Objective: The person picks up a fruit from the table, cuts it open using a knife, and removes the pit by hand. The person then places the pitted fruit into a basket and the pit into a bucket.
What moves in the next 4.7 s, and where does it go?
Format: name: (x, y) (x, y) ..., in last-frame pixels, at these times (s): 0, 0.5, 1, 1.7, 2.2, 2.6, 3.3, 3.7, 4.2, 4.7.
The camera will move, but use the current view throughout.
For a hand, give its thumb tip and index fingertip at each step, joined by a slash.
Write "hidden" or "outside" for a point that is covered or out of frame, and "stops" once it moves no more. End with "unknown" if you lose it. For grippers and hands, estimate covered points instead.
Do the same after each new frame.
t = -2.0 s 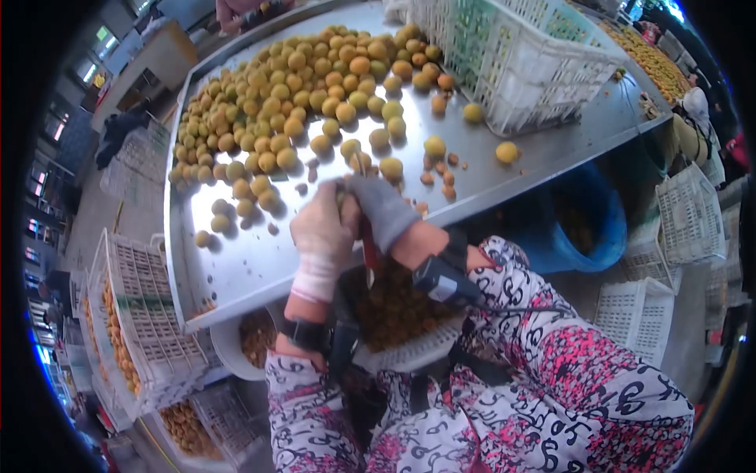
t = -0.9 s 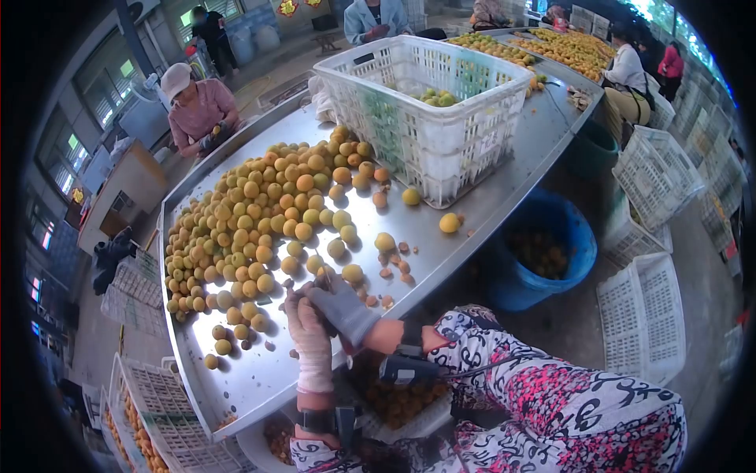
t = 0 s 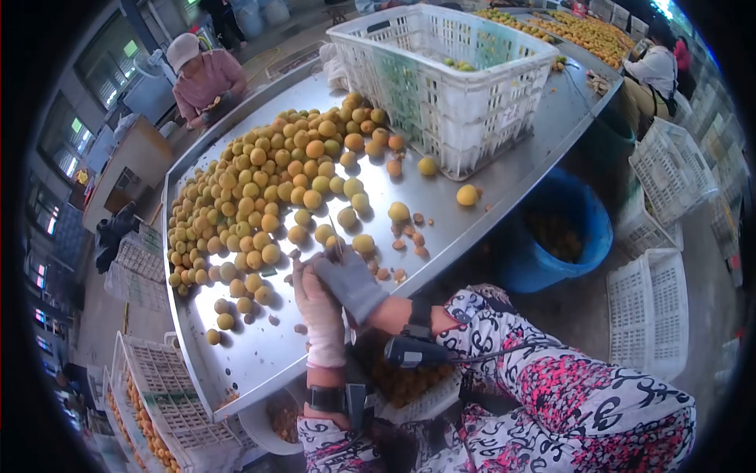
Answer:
red-handled curved pitting knife: (344, 287) (338, 286) (330, 285) (345, 265) (341, 280) (376, 215) (355, 223) (349, 229) (353, 230) (329, 248)
yellow-green apricot: (314, 283) (312, 280) (303, 291) (318, 278) (323, 301) (341, 299) (345, 295) (350, 298) (353, 305) hidden
left hand: (314, 268)/(315, 255) (285, 271)/(311, 261) (277, 279)/(290, 266) (315, 306)/(319, 288) (311, 294)/(328, 283) (323, 283)/(347, 280) (324, 277)/(350, 276) (332, 279)/(352, 284) (340, 289)/(348, 291) (359, 294)/(367, 296)
right hand: (313, 259)/(320, 261) (300, 280)/(314, 268) (312, 289)/(308, 277) (323, 261)/(320, 256) (310, 276)/(311, 272) (362, 184)/(351, 197) (321, 225)/(323, 235) (311, 233)/(318, 239) (324, 233)/(322, 235) (296, 250)/(298, 241)

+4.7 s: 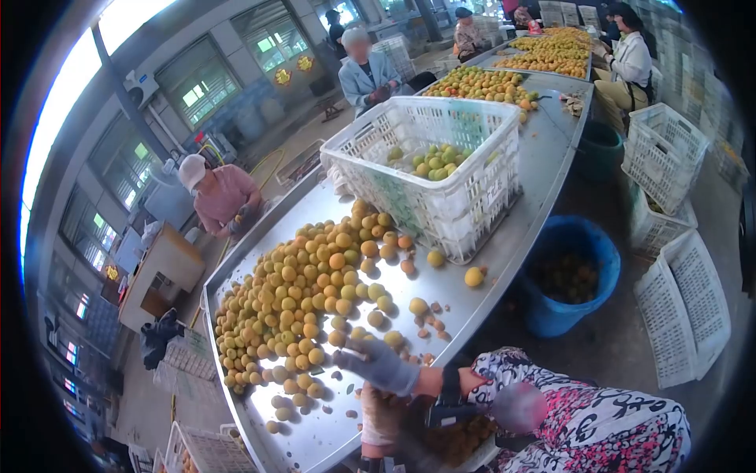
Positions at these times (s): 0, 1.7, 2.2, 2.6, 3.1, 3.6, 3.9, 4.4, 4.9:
red-handled curved pitting knife: (360, 354) (363, 332) (356, 361) (359, 355) (362, 357) (357, 367) (356, 374) (372, 343) (363, 362)
orange-yellow apricot: hidden (340, 370) (342, 369) (344, 368) (346, 367) (331, 370) (344, 385) (352, 367) (353, 384)
left hand: (389, 382)/(397, 381) (322, 367)/(342, 359) (333, 370)/(335, 357) (342, 368)/(335, 352) (346, 368)/(346, 356) (330, 368)/(332, 357) (330, 370)/(342, 363) (338, 401)/(351, 391) (351, 397)/(345, 380)
right hand: (336, 359)/(336, 351) (340, 338)/(342, 342) (339, 367)/(346, 375) (346, 364)/(345, 373) (347, 360)/(351, 368) (348, 378)/(353, 367) (345, 384)/(339, 368) (360, 358)/(356, 351) (358, 376)/(355, 372)

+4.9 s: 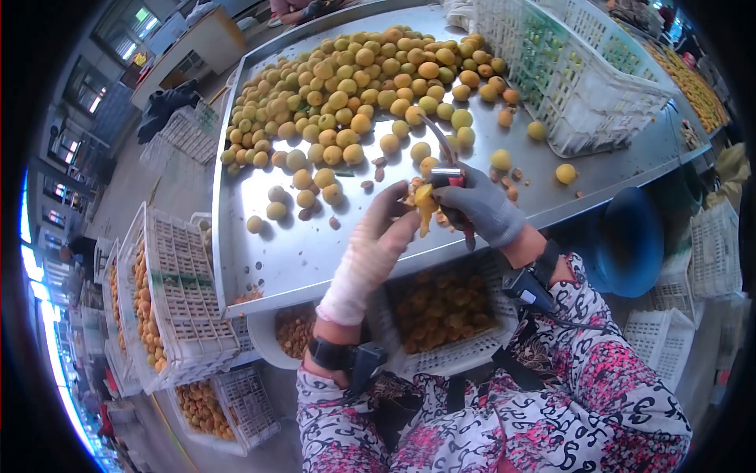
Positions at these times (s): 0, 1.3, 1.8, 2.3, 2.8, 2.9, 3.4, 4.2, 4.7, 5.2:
red-handled curved pitting knife: (455, 177) (468, 166) (440, 190) (432, 197) (440, 173) (435, 174) (446, 173) (566, 167) (459, 164) (452, 177)
orange-yellow apricot: (423, 201) (416, 213) (423, 216) (427, 228) (420, 207) (418, 208) (422, 258) hidden hidden hidden
yellow apricot: (566, 174) (566, 174) (566, 174) (566, 174) (566, 174) (566, 174) (566, 174) (559, 175) (434, 186) (402, 186)
left hand: (416, 217)/(410, 191) (412, 206)/(417, 192) (424, 211)/(421, 194) (427, 220)/(429, 197) (422, 211)/(421, 195) (421, 210)/(418, 195) (427, 262)/(435, 249) (433, 244)/(437, 233) (444, 208)/(428, 154) (399, 189)/(407, 164)
right hand: (438, 192)/(431, 186) (451, 165)/(446, 169) (430, 197)/(424, 202) (421, 193)/(415, 212) (426, 178)/(424, 179) (422, 181)/(421, 177) (429, 178)/(432, 184) (559, 172)/(567, 169) (436, 168)/(440, 184) (448, 188)/(445, 189)

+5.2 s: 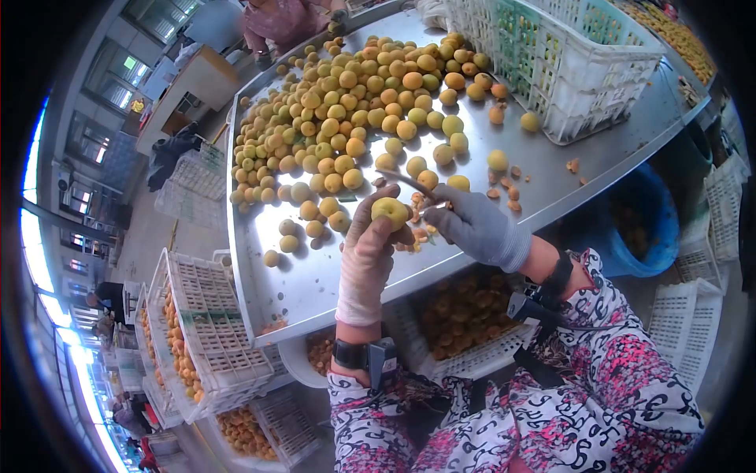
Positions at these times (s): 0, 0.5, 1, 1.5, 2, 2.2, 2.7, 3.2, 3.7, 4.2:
red-handled curved pitting knife: (435, 199) (432, 224) (426, 235) (426, 225) (426, 231) (426, 215) (426, 214) (427, 213) (426, 211) (423, 224)
yellow apricot: (389, 214) (385, 215) (384, 213) (391, 204) (395, 205) (393, 196) (392, 197) (397, 195) (398, 195) (397, 205)
left hand: (383, 221)/(392, 191) (377, 220)/(390, 194) (371, 210)/(387, 196) (394, 211)/(394, 192) (395, 209)/(396, 184) (380, 196)/(407, 183) (370, 201)/(401, 185) (377, 192)/(398, 177) (389, 191)/(392, 184) (399, 199)/(393, 185)
right hand: (430, 212)/(431, 210) (421, 236)/(426, 229) (408, 247)/(412, 234) (413, 233)/(411, 228) (414, 230)/(405, 211) (416, 228)/(408, 215) (416, 224)/(415, 210) (418, 218)/(419, 207) (416, 219)/(421, 212) (409, 231)/(409, 217)

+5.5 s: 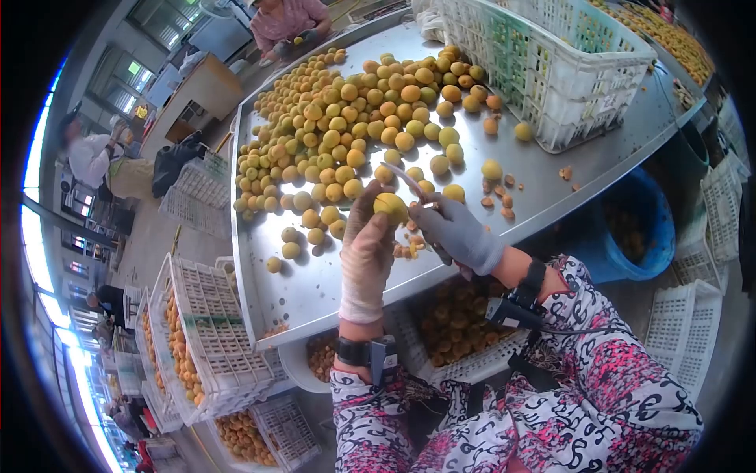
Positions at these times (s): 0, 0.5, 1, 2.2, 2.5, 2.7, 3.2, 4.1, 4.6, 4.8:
red-handled curved pitting knife: (425, 201) (418, 224) (416, 225) (409, 229) (411, 229) (414, 228) (412, 227) (404, 237) (438, 209) (439, 209)
yellow apricot: (390, 209) (378, 206) (377, 205) (381, 214) (382, 214) (384, 212) (380, 211) (371, 220) (414, 237) (415, 238)
left hand: (378, 216)/(378, 186) (371, 212)/(363, 188) (365, 211)/(365, 191) (368, 207)/(382, 203) (368, 207)/(374, 201) (365, 210)/(377, 202) (361, 207)/(372, 200) (364, 221)/(367, 202) (422, 243)/(416, 207) (424, 245)/(419, 208)
right hand: (410, 210)/(416, 227) (407, 234)/(419, 232) (404, 235)/(415, 233) (398, 238)/(411, 233) (397, 238)/(407, 240) (400, 237)/(412, 237) (401, 237)/(411, 234) (403, 254)/(410, 243) (412, 225)/(417, 217) (412, 226)/(412, 216)

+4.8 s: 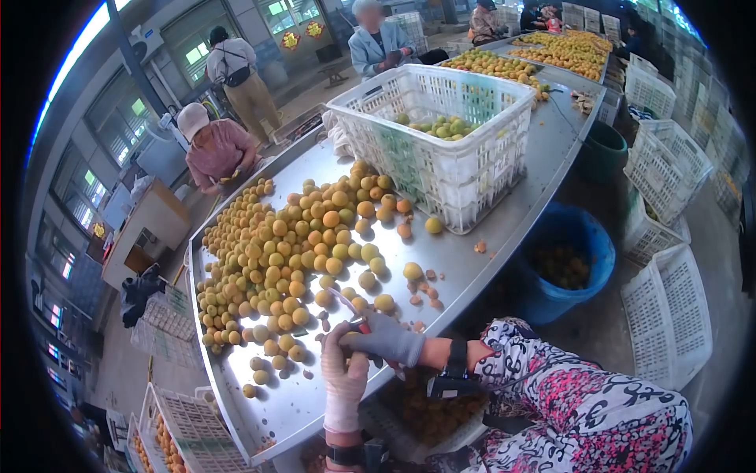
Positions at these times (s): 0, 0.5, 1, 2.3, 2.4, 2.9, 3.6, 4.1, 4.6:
red-handled curved pitting knife: (363, 324) (361, 320) (356, 315) (383, 280) (380, 284) (369, 300) (372, 287) (389, 262) (386, 276)
yellow apricot: (351, 351) (340, 347) (329, 342) (377, 344) (379, 345) (382, 351) (385, 349) (366, 343) (370, 342)
left hand: (360, 354)/(348, 327) (349, 337)/(345, 318) (309, 340)/(329, 321) (361, 325)/(374, 326) (363, 325)/(376, 326) (372, 339)/(378, 334) (371, 337)/(383, 335) (353, 336)/(370, 322) (347, 328)/(370, 328)
right hand: (344, 343)/(345, 334) (341, 328)/(343, 304) (343, 326)/(341, 330) (358, 285)/(361, 297) (355, 291)/(353, 296) (341, 316)/(341, 310) (355, 297)/(358, 311) (376, 252)/(386, 281) (368, 269)/(378, 298)

